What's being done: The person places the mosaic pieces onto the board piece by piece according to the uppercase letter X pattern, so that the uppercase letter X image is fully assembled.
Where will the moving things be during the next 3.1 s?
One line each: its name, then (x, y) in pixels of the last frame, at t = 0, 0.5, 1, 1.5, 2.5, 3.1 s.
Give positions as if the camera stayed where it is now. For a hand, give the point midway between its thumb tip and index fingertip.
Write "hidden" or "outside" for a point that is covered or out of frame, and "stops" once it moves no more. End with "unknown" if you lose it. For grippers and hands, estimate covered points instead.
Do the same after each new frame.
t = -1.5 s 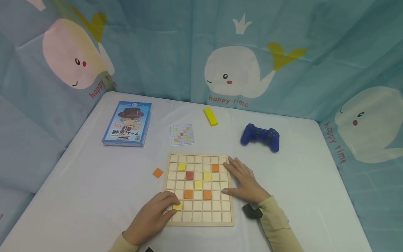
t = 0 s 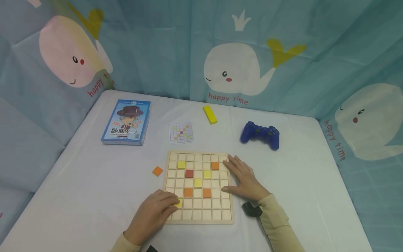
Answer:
orange square mosaic tile: (157, 171) (157, 171) (158, 171) (157, 172) (206, 198) (216, 205)
left hand: (174, 209) (162, 187) (152, 174) (154, 174) (204, 201) (215, 209)

